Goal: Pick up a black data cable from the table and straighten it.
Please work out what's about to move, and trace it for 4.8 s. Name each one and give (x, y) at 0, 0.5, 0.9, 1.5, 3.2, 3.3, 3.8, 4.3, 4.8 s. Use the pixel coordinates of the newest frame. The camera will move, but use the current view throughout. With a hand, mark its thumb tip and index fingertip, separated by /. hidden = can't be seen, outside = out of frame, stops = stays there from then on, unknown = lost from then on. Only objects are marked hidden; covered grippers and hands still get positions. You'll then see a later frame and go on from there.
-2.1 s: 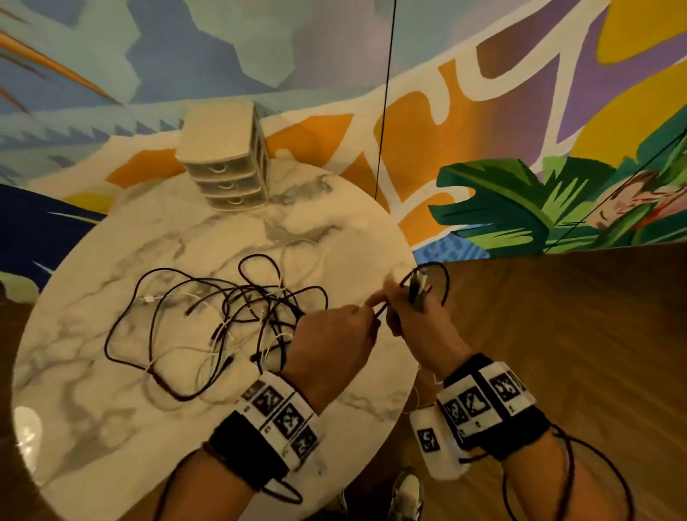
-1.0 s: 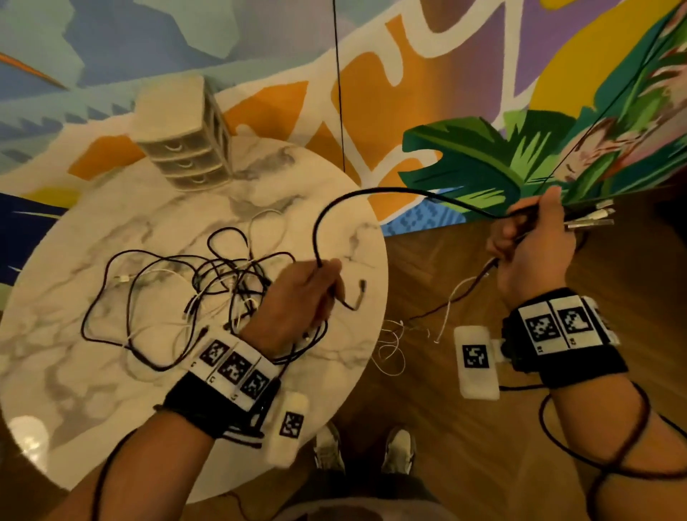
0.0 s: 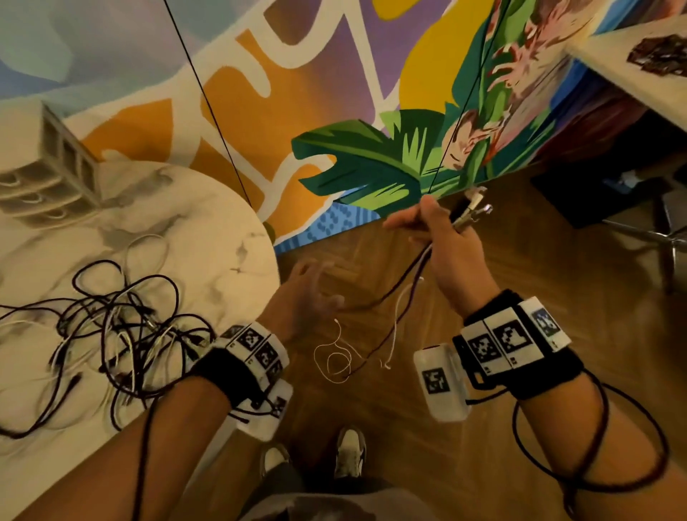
bundle of data cables: (440, 236) (369, 255) (361, 239) (349, 268) (307, 321) (316, 309) (268, 331) (188, 340) (210, 250)
black data cable: hidden hidden hidden hidden hidden hidden hidden (162, 345) (162, 280)
tangle of black and white cables: (102, 338) (102, 338) (102, 338) (102, 338) (102, 338) (102, 338) (102, 338) (72, 348) (91, 336)
left hand: (351, 294)/(333, 266) (391, 216)/(375, 236) (412, 143)/(385, 163) (386, 179)/(364, 199) (294, 294)/(290, 283) (247, 306)/(240, 307) (144, 347)/(146, 358) (92, 361)/(90, 382) (144, 338)/(147, 344)
right hand: (430, 194)/(392, 223) (346, 287)/(358, 293) (382, 308)/(382, 324) (375, 354)/(385, 348) (300, 312)/(301, 307) (287, 290)/(285, 318) (240, 323)/(239, 359) (171, 351)/(179, 368) (182, 240)/(181, 256)

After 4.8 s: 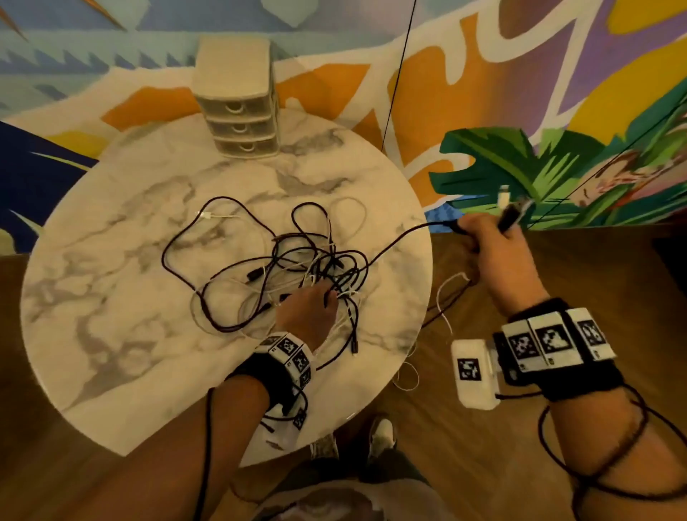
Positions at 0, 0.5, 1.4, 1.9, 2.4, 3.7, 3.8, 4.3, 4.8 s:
bundle of data cables: (496, 236) (517, 240) (472, 255) (490, 263) (536, 263) (522, 255) (518, 259) (624, 279) (661, 260)
black data cable: (392, 244) (455, 233) (455, 238) (418, 324) (406, 246) (435, 279) (433, 286) (534, 275) hidden
tangle of black and white cables: (279, 269) (310, 263) (310, 263) (310, 263) (286, 255) (270, 260) (277, 254) stops
left hand: (334, 287)/(329, 292) (459, 235)/(455, 241) (473, 223)/(483, 226) (407, 341)/(399, 346) (329, 262)/(329, 263) (330, 286)/(324, 285) (402, 284)/(393, 266) (501, 322)/(495, 338) (637, 277)/(634, 277)
right hand: (458, 216)/(464, 233) (490, 209)/(482, 251) (434, 258)/(432, 267) (473, 233)/(479, 267) (530, 221)/(518, 254) (527, 221)/(507, 245) (518, 225)/(498, 253) (640, 232)/(576, 244) (679, 209)/(615, 228)

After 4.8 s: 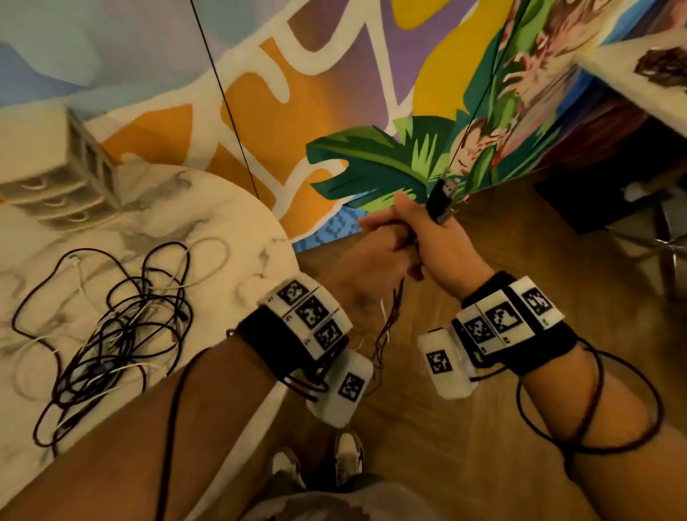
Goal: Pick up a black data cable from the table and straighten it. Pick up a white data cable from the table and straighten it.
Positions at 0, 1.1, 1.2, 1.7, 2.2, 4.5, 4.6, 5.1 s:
bundle of data cables: (416, 236) (379, 232) (383, 225) (362, 212) (383, 229) (305, 312) (283, 242) (269, 277)
left hand: (410, 255)/(416, 253) (402, 237)/(380, 254) (403, 228)/(391, 243) (378, 180)/(377, 175) (399, 225)/(398, 230) (313, 230)/(300, 242) (296, 236)/(292, 225) (145, 455)/(153, 438)
right hand: (400, 191)/(366, 220) (363, 252)/(360, 260) (359, 251)/(358, 256) (372, 289)/(380, 300) (350, 270)/(351, 256) (266, 274)/(251, 268) (255, 254)/(256, 267) (239, 277)/(251, 303)

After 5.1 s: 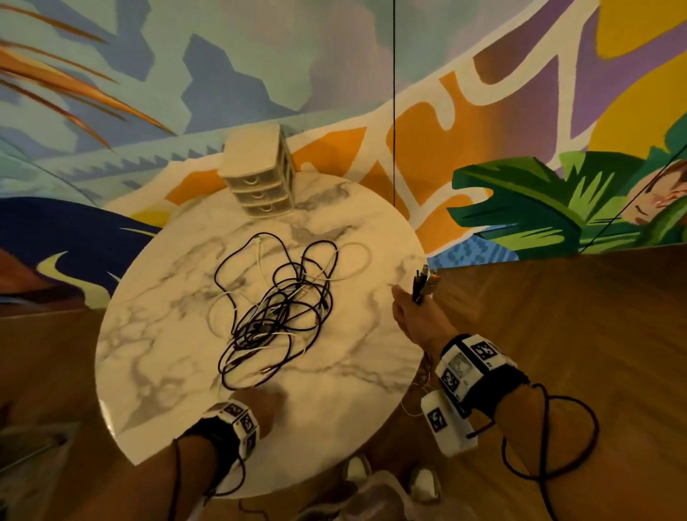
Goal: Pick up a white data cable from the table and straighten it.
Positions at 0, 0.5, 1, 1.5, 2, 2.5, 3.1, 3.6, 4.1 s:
bundle of data cables: (420, 292) (396, 325) (348, 337) (363, 334) (322, 316) (330, 322) (375, 311) (331, 307) (325, 321)
white data cable: (281, 354) (271, 363) (321, 376) (323, 385) (279, 302) (285, 377) (320, 326) (292, 351) (298, 341)
tangle of black and white cables: (277, 306) (277, 306) (277, 306) (277, 306) (277, 306) (277, 306) (271, 301) (256, 311) (256, 333)
left hand: (282, 409)/(286, 397) (263, 378)/(269, 361) (318, 399)/(322, 358) (243, 402)/(243, 391) (270, 300)/(282, 293) (296, 300)/(322, 297) (263, 321)/(266, 320) (267, 322)/(270, 320) (304, 353)/(301, 358)
right hand: (391, 285)/(400, 312) (371, 318)/(381, 345) (327, 337)/(319, 354) (348, 323)/(344, 337) (289, 310)/(273, 301) (298, 308)/(285, 305) (375, 268)/(370, 307) (301, 289)/(303, 340) (301, 315)/(289, 333)

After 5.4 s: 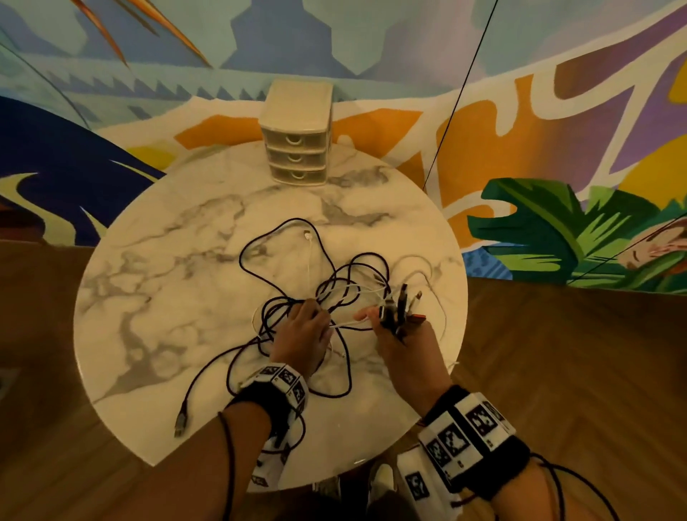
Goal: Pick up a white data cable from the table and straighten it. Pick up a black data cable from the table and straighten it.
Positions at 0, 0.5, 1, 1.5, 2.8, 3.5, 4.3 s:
bundle of data cables: (397, 317) (352, 306) (339, 304) (353, 305) (336, 275) (373, 287) (391, 256)
white data cable: (349, 322) (334, 292) (301, 286) (295, 273) (273, 276) (302, 279) (354, 256)
tangle of black and white cables: (311, 306) (314, 296) (301, 299) (299, 295) (283, 305) (304, 312) (335, 313)
left hand: (332, 332)/(326, 328) (326, 303)/(325, 306) (277, 284)/(281, 289) (255, 267)/(259, 289) (225, 255)/(244, 268) (259, 280)/(267, 294) (349, 263)/(343, 278)
right hand: (373, 312)/(361, 325) (338, 307)/(338, 320) (341, 309)/(346, 302) (345, 311)/(348, 321) (321, 275)/(319, 282) (358, 283)/(359, 292) (371, 227)/(341, 246)

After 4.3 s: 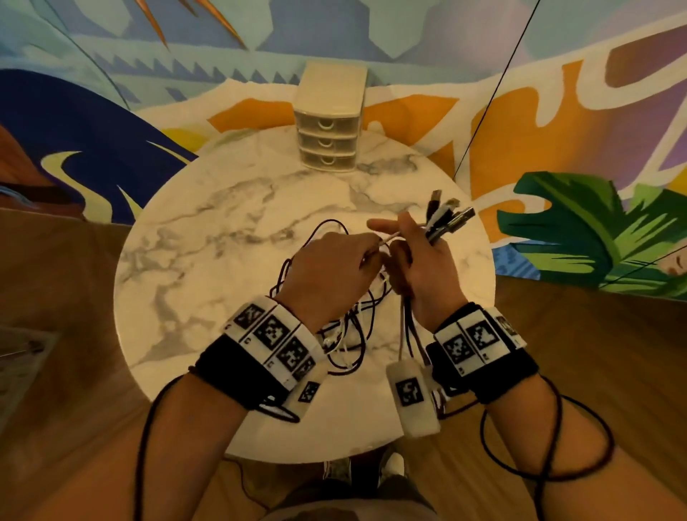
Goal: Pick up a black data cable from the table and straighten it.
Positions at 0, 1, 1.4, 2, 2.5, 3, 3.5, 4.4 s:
bundle of data cables: (424, 242) outside outside outside outside outside outside (648, 324)
white data cable: (386, 240) (637, 361) hidden hidden hidden hidden hidden hidden
left hand: (381, 247)/(373, 261) (545, 353)/(538, 369) outside outside outside outside outside outside
right hand: (405, 211)/(374, 229) outside outside (639, 390)/(666, 430) (666, 389)/(661, 397) (647, 382)/(672, 410) (595, 404)/(614, 428) (670, 407)/(670, 437)

